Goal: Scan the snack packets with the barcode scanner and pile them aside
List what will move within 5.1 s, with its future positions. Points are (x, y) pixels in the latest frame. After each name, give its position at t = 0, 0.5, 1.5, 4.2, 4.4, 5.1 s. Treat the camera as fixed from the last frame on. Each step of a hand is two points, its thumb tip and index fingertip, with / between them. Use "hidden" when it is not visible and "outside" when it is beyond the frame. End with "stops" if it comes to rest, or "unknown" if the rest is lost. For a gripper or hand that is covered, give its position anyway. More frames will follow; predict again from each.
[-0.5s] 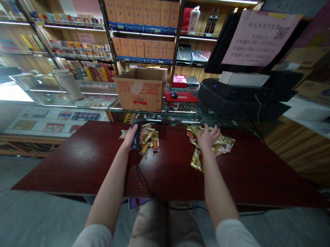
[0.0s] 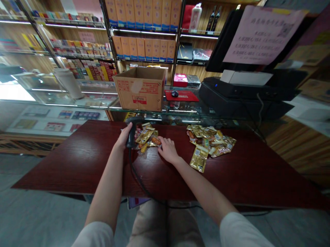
black barcode scanner: hidden hidden (154, 139) (142, 133) (148, 135) (153, 138)
small red snack packet: (156, 141) (167, 133) (172, 132) hidden hidden hidden
right hand: (158, 147)/(158, 138) (170, 133)/(169, 137) (168, 135)/(169, 130) (173, 133)/(176, 131) (172, 133)/(175, 131) (170, 134)/(173, 129)

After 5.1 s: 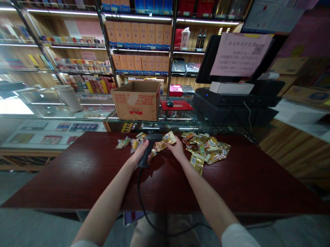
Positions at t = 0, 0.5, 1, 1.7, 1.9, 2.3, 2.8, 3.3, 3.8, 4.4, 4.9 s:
black barcode scanner: (148, 147) (138, 145) (138, 146) (139, 144) (142, 144) (147, 147) (132, 143) (140, 148) (141, 145) (148, 148) (151, 149)
gold foil snack packet: (169, 138) (191, 143) (172, 154) stops
gold foil snack packet: hidden (154, 146) (156, 146) (168, 138) (166, 139) (165, 139) (178, 139) (178, 143) hidden hidden hidden
small yellow snack in clear wrapper: (150, 158) (150, 158) (150, 158) (150, 158) (150, 158) (150, 158) (150, 158) (154, 153) (166, 140) (168, 140) (171, 141)
left hand: (149, 139)/(156, 147) (137, 135)/(143, 142) (138, 135)/(145, 142) (140, 135)/(147, 143) (142, 137)/(151, 143) (148, 139)/(155, 143) (132, 134)/(138, 140) (142, 135)/(147, 142) (141, 135)/(149, 143) (149, 140)/(156, 145) (151, 142)/(159, 150)
right hand: (166, 143)/(168, 138) (197, 138)/(203, 130) (157, 151)/(158, 151) (168, 145)/(171, 143) (167, 144)/(171, 143) (166, 144)/(169, 143) (182, 142)/(182, 135) (157, 154)/(159, 151) (172, 138)/(174, 142) (168, 142)/(172, 140) (168, 143)/(171, 140)

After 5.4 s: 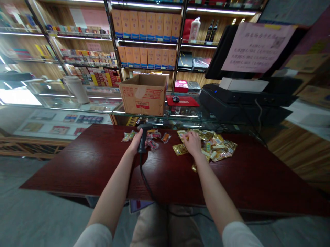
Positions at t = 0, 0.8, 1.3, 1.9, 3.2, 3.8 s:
black barcode scanner: (143, 137) (147, 138) (156, 143) (143, 137) (150, 139) (143, 137)
small orange-red snack packet: (166, 138) (175, 134) (176, 136) hidden hidden hidden
small red snack packet: (156, 135) (156, 135) (156, 135) (156, 135) (171, 133) (190, 132)
left hand: (143, 128)/(149, 135) (148, 129)/(156, 138) (158, 135)/(164, 140) (146, 129)/(149, 135) (153, 133)/(158, 139) (143, 128)/(150, 136)
right hand: (182, 136)/(183, 136) (179, 134)/(180, 132) (179, 136)/(179, 132) (184, 138)/(185, 135) (174, 137)/(173, 134) (186, 133)/(187, 131)

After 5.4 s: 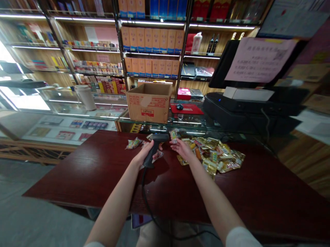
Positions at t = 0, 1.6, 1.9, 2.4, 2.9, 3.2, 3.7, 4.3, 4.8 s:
black barcode scanner: (154, 147) (138, 145) (138, 145) (154, 148) (140, 146) (141, 146) (144, 146) (152, 147) (137, 143)
gold foil snack packet: hidden hidden (161, 137) (172, 140) (202, 143) hidden hidden hidden hidden
small pink-red snack packet: (158, 155) (158, 155) (158, 155) (158, 155) (158, 155) (158, 155) (169, 145) (172, 142) (192, 137)
left hand: (155, 140)/(163, 147) (136, 133)/(140, 138) (139, 132)/(144, 137) (156, 140)/(162, 146) (140, 134)/(146, 140) (142, 135)/(146, 140) (145, 135)/(151, 141) (153, 138)/(160, 144) (140, 134)/(142, 139)

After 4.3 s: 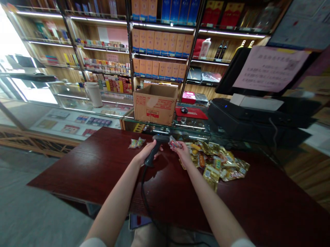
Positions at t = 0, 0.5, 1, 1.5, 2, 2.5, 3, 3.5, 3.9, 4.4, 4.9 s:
black barcode scanner: (155, 148) (140, 143) (142, 147) (140, 145) (148, 146) (152, 149) (160, 154) (152, 146) (141, 144) (142, 144) (155, 147)
small pink-red snack packet: (175, 144) (196, 141) hidden hidden hidden hidden hidden hidden hidden hidden hidden
small yellow snack in clear wrapper: (149, 151) (149, 151) (149, 151) (165, 154) (172, 163) (178, 151) (182, 147) (190, 144) hidden hidden hidden
small red snack packet: (154, 145) (154, 145) (154, 145) (154, 145) (154, 145) (154, 145) (154, 145) (154, 145) (154, 145) (169, 146) (186, 144)
left hand: (157, 139)/(163, 145) (144, 134)/(145, 139) (146, 136)/(147, 141) (140, 133)/(146, 139) (150, 137)/(155, 143) (156, 140)/(160, 149) (165, 146)/(168, 155) (154, 137)/(159, 144) (141, 135)/(145, 139) (142, 134)/(147, 139) (155, 137)/(163, 144)
right hand: (173, 147)/(175, 143) (195, 142)/(195, 137) (181, 145)/(178, 140) (167, 154)/(170, 154) (170, 167)/(169, 159) (177, 147)/(176, 145) (181, 143)/(182, 140) (189, 144)/(186, 139) (172, 147)/(169, 138) (170, 147)/(174, 144) (179, 147)/(182, 142)

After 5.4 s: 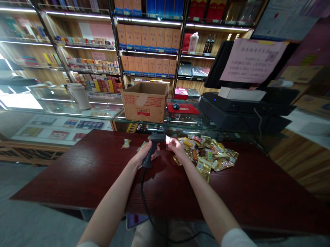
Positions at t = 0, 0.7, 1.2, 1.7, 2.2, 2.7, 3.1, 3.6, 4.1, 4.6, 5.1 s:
black barcode scanner: (152, 147) (146, 147) (127, 144) (125, 142) (143, 146) (149, 146) (150, 146) (139, 144) (137, 144) (135, 143) (138, 143)
small red snack packet: (170, 141) (171, 145) (175, 148) hidden hidden hidden hidden hidden hidden hidden hidden
small green snack packet: (143, 146) (143, 146) (154, 151) (165, 145) (170, 142) (169, 141) (172, 139) (184, 143) hidden hidden hidden
small yellow-green snack packet: (126, 143) (126, 143) (133, 145) (141, 146) (148, 147) (148, 147) (148, 148) (147, 148) (147, 148) (147, 149) (164, 151)
left hand: (153, 139)/(160, 144) (145, 138)/(152, 143) (125, 134)/(130, 139) (121, 134)/(127, 139) (143, 138)/(150, 144) (151, 138)/(157, 144) (150, 138)/(156, 144) (139, 134)/(144, 140) (136, 133)/(142, 139) (133, 133)/(139, 138) (137, 133)/(142, 139)
right hand: (167, 145)/(169, 141) (171, 146)/(168, 142) (158, 155)/(159, 153) (167, 148)/(168, 143) (168, 145)/(173, 142) (167, 145)/(173, 142) (172, 143)/(174, 138) (184, 144)/(182, 142) (158, 152)/(153, 143) (151, 157)/(149, 147) (162, 153)/(162, 147)

